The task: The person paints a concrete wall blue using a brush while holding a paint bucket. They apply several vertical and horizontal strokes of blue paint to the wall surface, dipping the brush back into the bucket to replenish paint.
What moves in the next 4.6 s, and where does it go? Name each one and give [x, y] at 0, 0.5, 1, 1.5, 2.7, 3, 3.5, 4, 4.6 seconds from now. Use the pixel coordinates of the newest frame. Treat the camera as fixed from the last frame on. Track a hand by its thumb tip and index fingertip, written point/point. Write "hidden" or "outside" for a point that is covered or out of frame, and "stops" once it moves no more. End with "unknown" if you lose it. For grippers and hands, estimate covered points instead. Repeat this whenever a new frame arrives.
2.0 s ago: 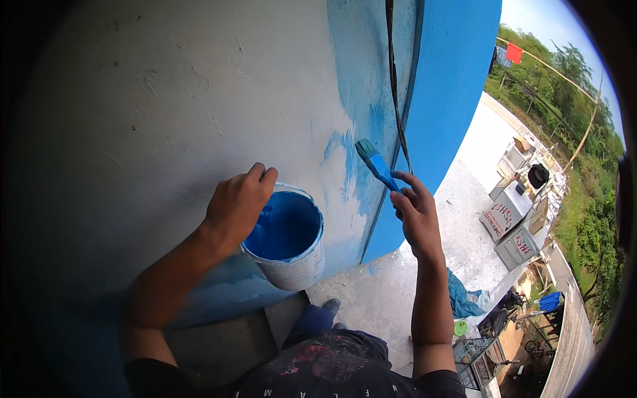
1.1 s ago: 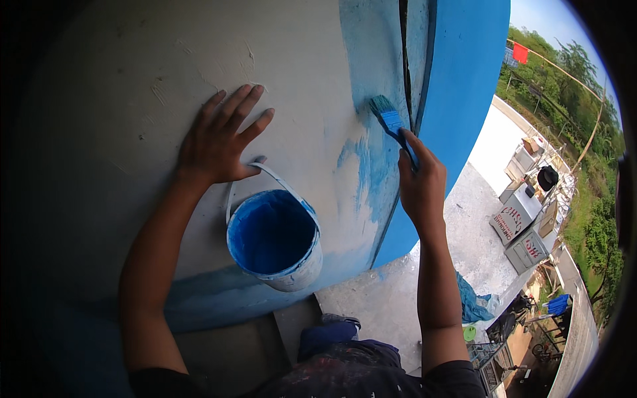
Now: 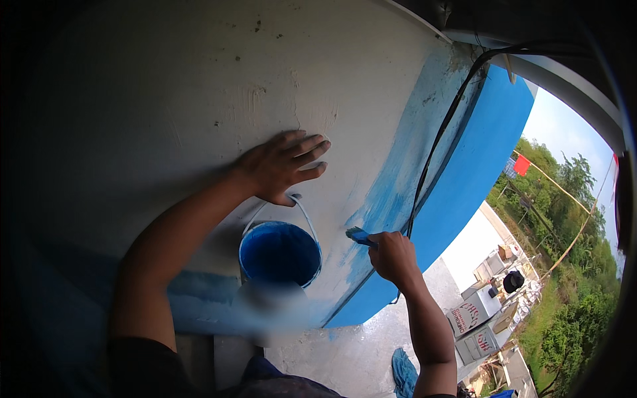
white bucket of blue paint: [280, 261] [276, 273] [272, 275] [276, 275] [275, 267] [273, 269] [286, 264] [279, 265] [279, 262]
blue paintbrush: [362, 237] [445, 74] [378, 32] [368, 28] [358, 24] [447, 78] [388, 215] [453, 79] [359, 267]
left hand: [291, 204]/[320, 171] [285, 197]/[318, 169] [281, 198]/[320, 168] [278, 194]/[312, 166] [274, 197]/[318, 162] [274, 193]/[313, 164] [281, 182]/[308, 157] [277, 182]/[303, 157] [281, 192]/[307, 162]
right hand: [375, 244]/[371, 231] [458, 95]/[455, 83] [375, 60]/[380, 48] [375, 66]/[379, 44] [367, 60]/[372, 41] [457, 100]/[453, 84] [409, 222]/[406, 228] [462, 102]/[457, 89] [368, 278]/[363, 269]

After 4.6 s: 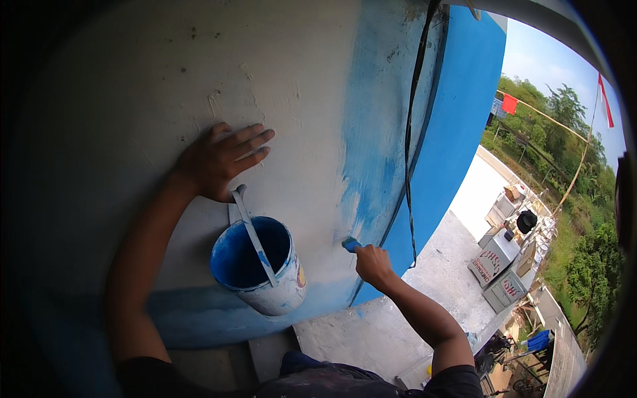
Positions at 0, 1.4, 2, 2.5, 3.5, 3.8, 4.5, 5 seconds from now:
white bucket of blue paint: [259, 266] [265, 266] [271, 261] [273, 262] [272, 262] [268, 264] [293, 294] [307, 333]
blue paintbrush: [353, 246] [351, 170] [330, 271] [363, 199] [365, 227] [357, 190] [322, 285] [318, 294]
left hand: [243, 193]/[259, 154] [246, 204]/[254, 165] [253, 203]/[259, 167] [251, 206]/[256, 171] [258, 209]/[259, 178] [264, 209]/[264, 183] [300, 270]/[288, 246] [316, 317]/[315, 294]
right hand: [365, 256]/[359, 247] [359, 198]/[357, 179] [335, 286]/[332, 274] [363, 227]/[364, 207] [363, 245]/[366, 230] [359, 215]/[362, 196] [338, 294]/[336, 282] [303, 325]/[300, 321]

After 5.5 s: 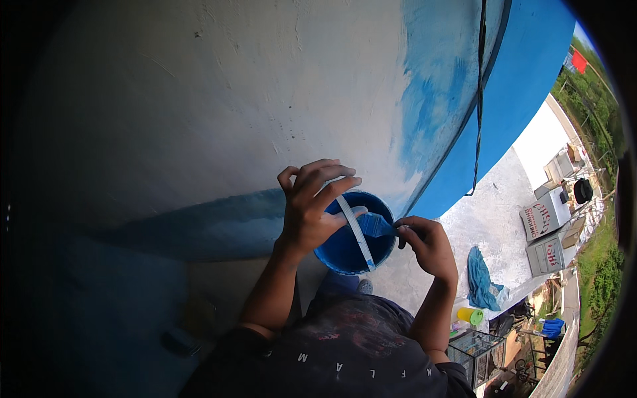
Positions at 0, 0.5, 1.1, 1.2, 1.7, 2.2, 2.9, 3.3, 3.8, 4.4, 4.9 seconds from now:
white bucket of blue paint: [354, 235] [330, 217] [290, 157] [275, 146] [212, 133] [196, 150] [202, 148] [195, 152] [201, 149] [196, 147] [201, 146]
blue paintbrush: [378, 227] [394, 189] [372, 93] [353, 57] hidden outside outside [216, 9] outside outside [261, 58]
left hand: [361, 212]/[356, 182] [329, 148]/[330, 114] [255, 48]/outside [228, 33]/outside [152, 29]/outside [175, 50]/outside [167, 60]/outside [156, 65]/outside [163, 59]/outside [175, 65]/outside [179, 77]/[163, 0]
right hand: [401, 230]/[395, 226] [417, 204]/[414, 200] [413, 87]/[388, 77] [397, 37]/[372, 29] unknown

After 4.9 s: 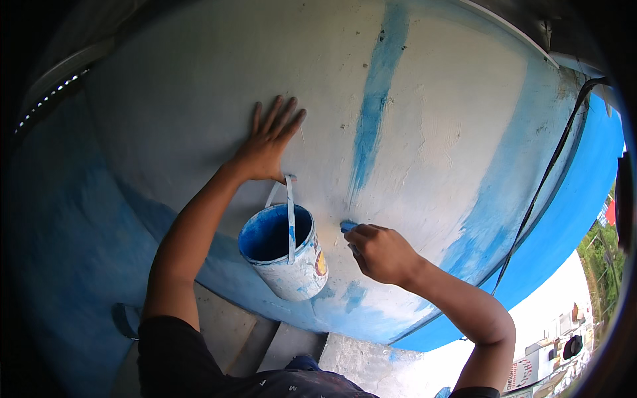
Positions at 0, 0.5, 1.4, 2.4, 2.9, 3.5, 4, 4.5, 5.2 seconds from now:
white bucket of blue paint: [284, 252] [279, 251] [282, 248] [294, 298] [306, 308] [313, 323] [311, 315] [309, 311] [325, 321]
blue paintbrush: [349, 229] [353, 208] [351, 262] [355, 251] [345, 269] [351, 257] [343, 269] [342, 279] [332, 313]
left hand: [286, 184]/[300, 112] [283, 178]/[296, 109] [298, 167]/[309, 110] [307, 272]/[309, 245] [313, 290]/[312, 272] [326, 320]/[332, 311] [320, 322]/[329, 316] [318, 331]/[327, 327] [326, 352]/[338, 354]
right hand: [358, 249]/[353, 238] [358, 247]/[352, 234] [351, 288]/[349, 279] [360, 269]/[358, 261] [347, 288]/[345, 281] [354, 278]/[349, 272] [347, 283]/[345, 275] [344, 295]/[341, 289] [335, 314]/[337, 311]

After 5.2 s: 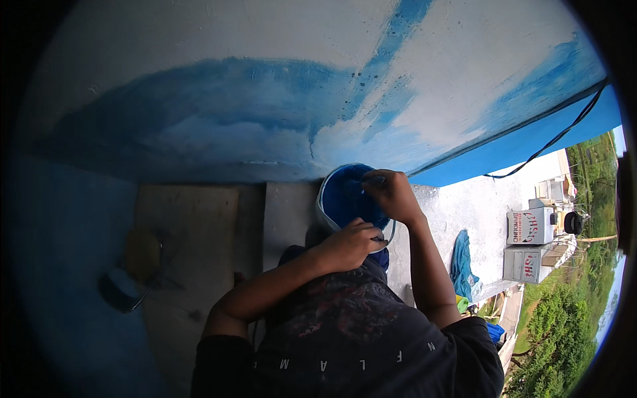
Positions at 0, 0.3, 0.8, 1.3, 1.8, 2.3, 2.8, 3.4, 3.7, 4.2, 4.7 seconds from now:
white bucket of blue paint: [352, 199] [363, 201] [388, 211] [397, 210] [417, 204] [437, 212] [519, 103] outside outside outside hidden
blue paintbrush: [362, 184] [364, 197] [416, 203] [421, 208] [449, 207] [497, 198] hidden hidden hidden hidden hidden
left hand: [369, 248]/[385, 246] [368, 254]/[388, 253] [382, 254]/[403, 255] [390, 253]/[404, 255] [413, 236]/[428, 238] [478, 179]/[491, 183] unknown
right hand: [368, 185]/[367, 179] [366, 202]/[363, 200] [424, 203]/[423, 200] [419, 216]/[424, 210] [450, 213]/[452, 209] [514, 201]/[512, 196] unknown

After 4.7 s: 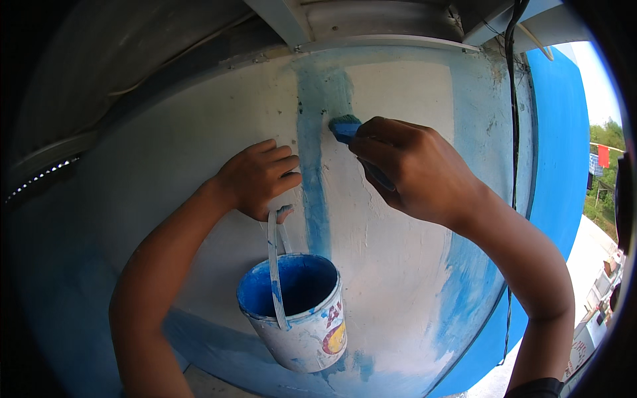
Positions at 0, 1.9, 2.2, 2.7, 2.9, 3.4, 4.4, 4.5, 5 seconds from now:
white bucket of blue paint: [295, 311] [307, 315] [308, 315] [309, 315] [309, 313] stops
blue paintbrush: [352, 134] [472, 114] [319, 163] [430, 118] [357, 158] [442, 166] [474, 205] [487, 142] [441, 283]
left hand: [288, 211]/[289, 179] [306, 199]/[294, 153] [304, 198]/[293, 150] [310, 197]/[299, 149] [309, 195]/[298, 147] [305, 193]/[295, 146] stops
right hand: [373, 155]/[356, 141] [480, 122]/[477, 106] [347, 189]/[334, 169] [434, 145]/[426, 132] [383, 183]/[370, 170] [458, 199]/[450, 190] [492, 215]/[485, 210] [509, 157]/[500, 147] [459, 292]/[450, 286]

